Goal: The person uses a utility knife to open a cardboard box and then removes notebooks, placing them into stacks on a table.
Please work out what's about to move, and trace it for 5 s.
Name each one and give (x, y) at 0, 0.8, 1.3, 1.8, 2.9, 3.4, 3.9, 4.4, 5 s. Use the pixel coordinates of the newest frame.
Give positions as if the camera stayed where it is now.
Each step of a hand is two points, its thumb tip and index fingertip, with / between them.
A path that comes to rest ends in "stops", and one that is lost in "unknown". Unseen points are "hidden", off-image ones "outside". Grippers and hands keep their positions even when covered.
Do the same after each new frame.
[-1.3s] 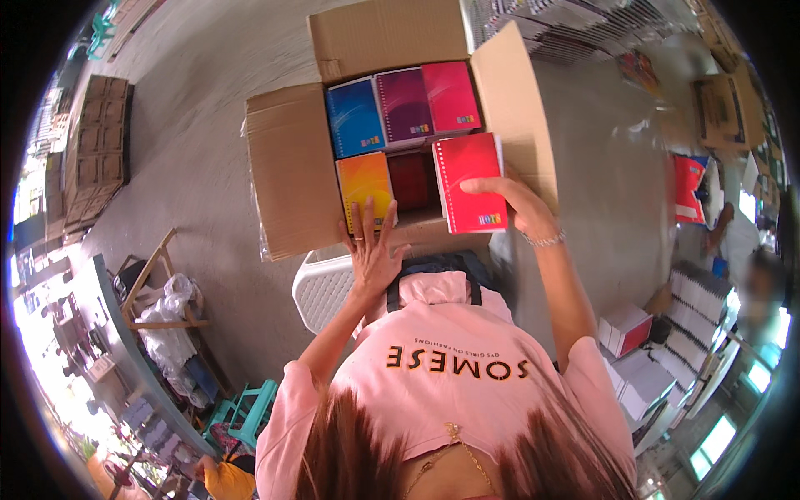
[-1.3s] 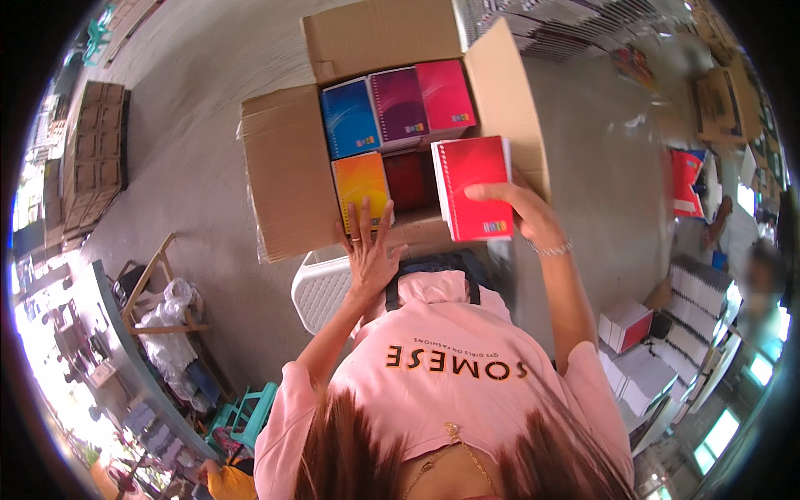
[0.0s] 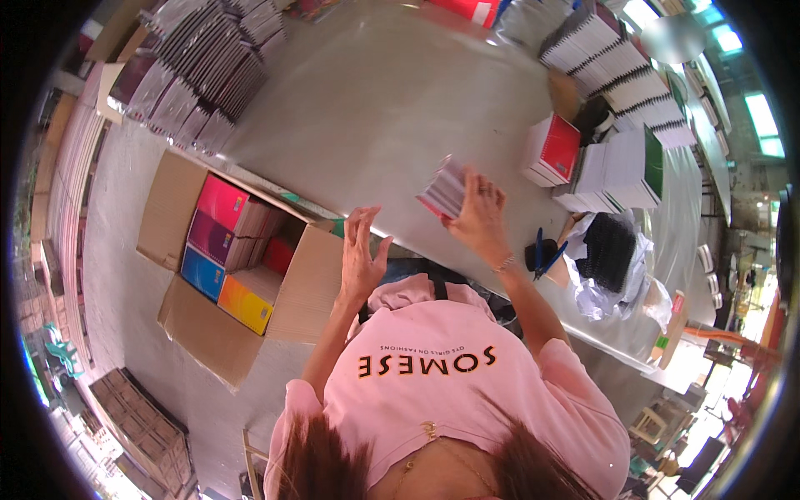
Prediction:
bundle of red spiral notebooks: (446, 189) (571, 143) (573, 137) (571, 133) hidden hidden hidden hidden hidden
left hand: (388, 238)/(379, 207) (577, 127)/(573, 131) (563, 141)/(561, 123) (552, 115)/(527, 101) (314, 299)/(268, 294) (309, 291)/(271, 284) (306, 296)/(265, 286) stops
right hand: (446, 217)/(469, 167) (579, 170)/(566, 163) (585, 159)/(575, 155) (533, 192)/(539, 181) (303, 243)/(310, 239) (291, 239)/(296, 245) (288, 242)/(290, 247) (294, 245)/(293, 249) (299, 249)/(298, 252)

